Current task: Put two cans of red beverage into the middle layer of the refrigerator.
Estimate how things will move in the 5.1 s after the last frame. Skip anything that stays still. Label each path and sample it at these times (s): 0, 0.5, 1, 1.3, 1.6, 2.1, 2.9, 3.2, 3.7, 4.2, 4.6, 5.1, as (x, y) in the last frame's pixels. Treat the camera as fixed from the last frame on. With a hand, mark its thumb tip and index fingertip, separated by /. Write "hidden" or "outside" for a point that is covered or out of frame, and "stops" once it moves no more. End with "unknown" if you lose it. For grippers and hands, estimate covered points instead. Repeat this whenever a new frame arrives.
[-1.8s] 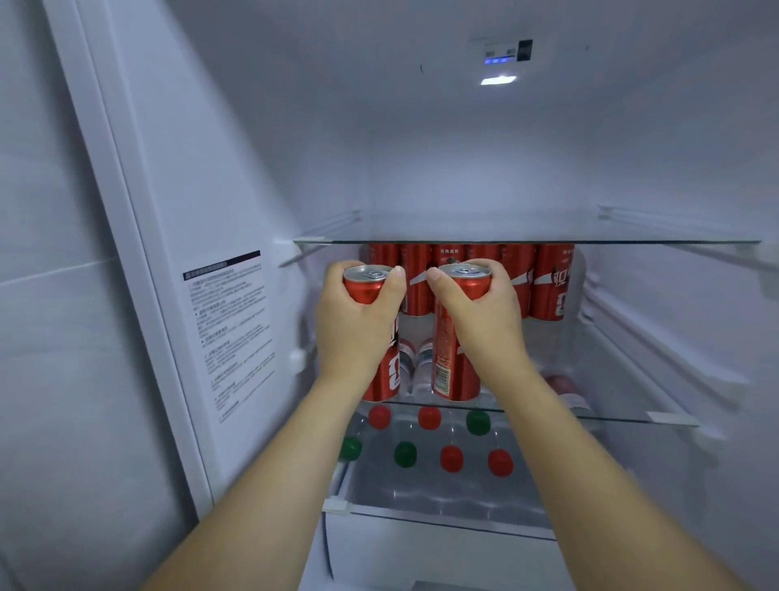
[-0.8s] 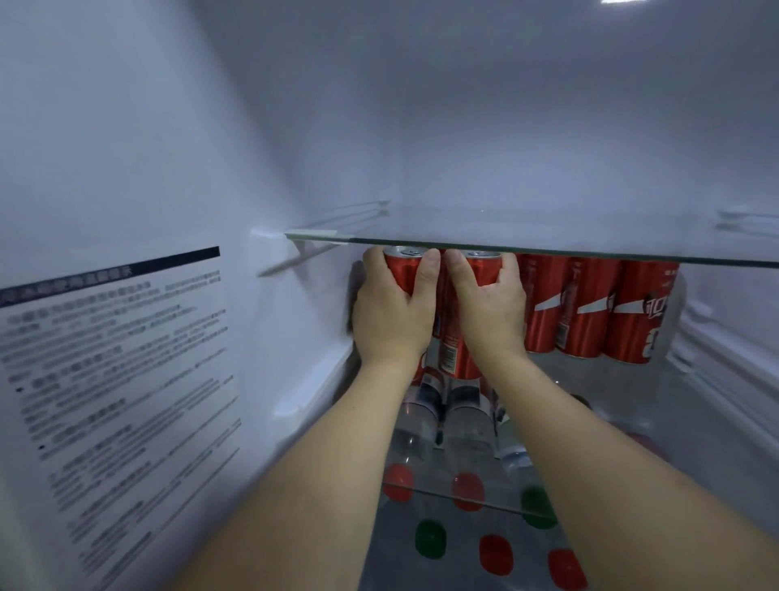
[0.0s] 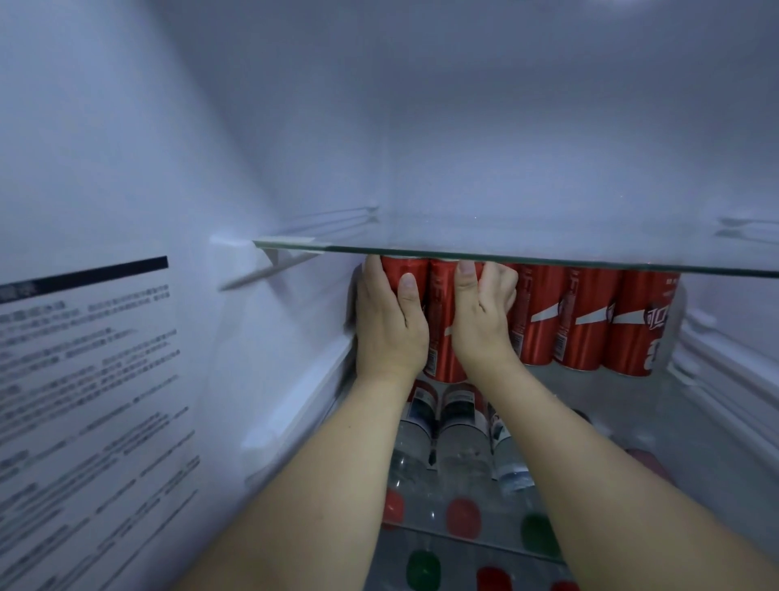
left hand: (405, 268)/(386, 241) (402, 273)/(375, 244) (401, 274)/(372, 243) (403, 279)/(364, 245) (407, 301)/(366, 262) (430, 497)/(383, 393) outside unknown
right hand: (466, 258)/(460, 264) (458, 267)/(474, 250) (458, 266)/(474, 249) (458, 271)/(473, 257) (484, 274)/(477, 325) (566, 567)/(581, 459) outside outside unknown

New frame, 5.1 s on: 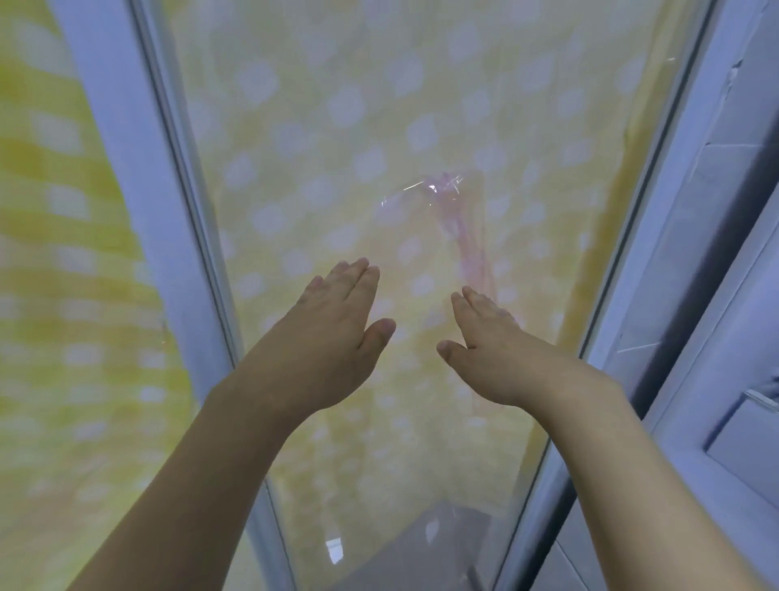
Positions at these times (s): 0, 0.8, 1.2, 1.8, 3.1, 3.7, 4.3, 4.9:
left hand: (388, 312)/(374, 255) (16, 377)/outside outside unknown
right hand: (440, 334)/(454, 285) (127, 383)/(143, 297) outside unknown

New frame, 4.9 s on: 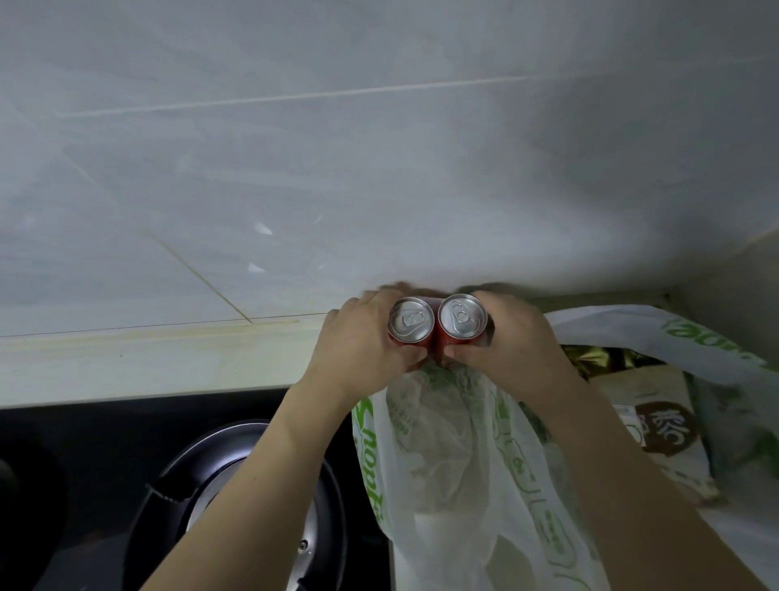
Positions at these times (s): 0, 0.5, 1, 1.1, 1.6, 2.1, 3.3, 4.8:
red soda can: (411, 331) (394, 353) hidden hidden hidden hidden hidden hidden
red soda can: (460, 329) (544, 361) hidden hidden hidden hidden hidden hidden
left hand: (435, 351)/(419, 298) (440, 419)/(391, 340) unknown
right hand: (439, 354)/(455, 313) (539, 417)/(603, 330) unknown

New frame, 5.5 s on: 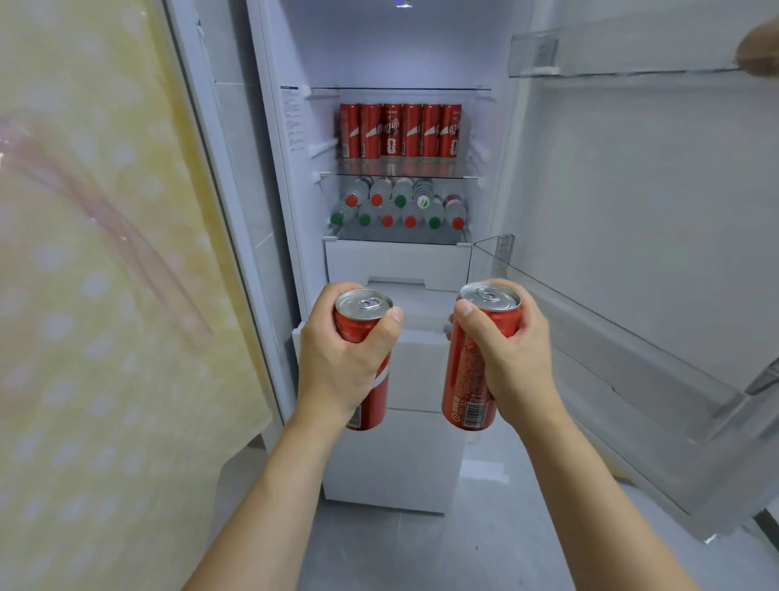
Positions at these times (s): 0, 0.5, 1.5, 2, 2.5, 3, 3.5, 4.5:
red soda can: (363, 359) (392, 293) (342, 213) (363, 164) (369, 142) (375, 142) (378, 140) (385, 136)
red soda can: (478, 357) (486, 292) (398, 205) (405, 170) (406, 149) (406, 139) stops
left hand: (396, 309)/(374, 298) (417, 249)/(396, 246) (357, 180)/(348, 180) (378, 129)/(370, 129) (381, 104)/(373, 105) (387, 107)/(378, 106) (389, 105)/(379, 107) (393, 119)/(376, 110)
right hand: (456, 303)/(469, 291) (467, 252)/(478, 244) (386, 179)/(398, 173) (395, 142)/(404, 137) (400, 111)/(410, 113) (399, 108)/(408, 106) (401, 111)/(410, 111) (407, 115)/(416, 115)

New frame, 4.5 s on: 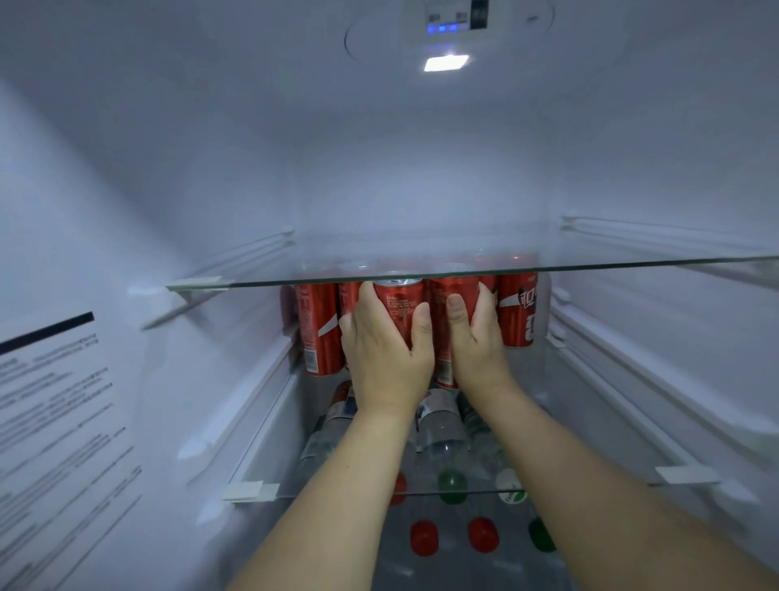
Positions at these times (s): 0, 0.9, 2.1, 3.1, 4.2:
red soda can: (402, 335) (402, 317) (405, 338) (405, 338) hidden
red soda can: (459, 331) (447, 316) (452, 335) (452, 335) hidden
left hand: (423, 303)/(376, 280) (408, 339)/(401, 327) (407, 452)/(366, 374) outside/(247, 585) unknown
right hand: (453, 290)/(460, 280) (446, 311)/(472, 277) (493, 466)/(506, 385) outside/(375, 528) unknown

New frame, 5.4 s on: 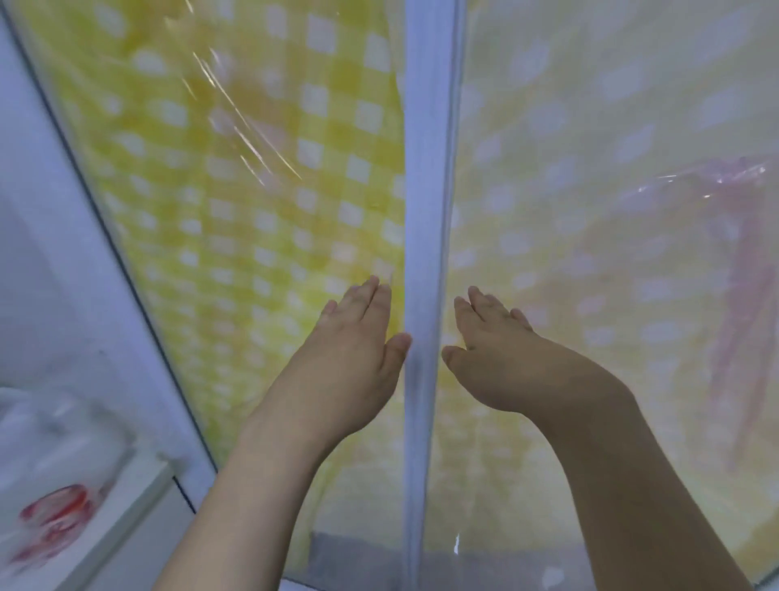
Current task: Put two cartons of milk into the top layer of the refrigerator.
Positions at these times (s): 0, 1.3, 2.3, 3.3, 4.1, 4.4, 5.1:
left hand: (403, 326)/(385, 272) outside outside outside outside outside outside
right hand: (446, 337)/(457, 288) outside outside outside outside outside outside

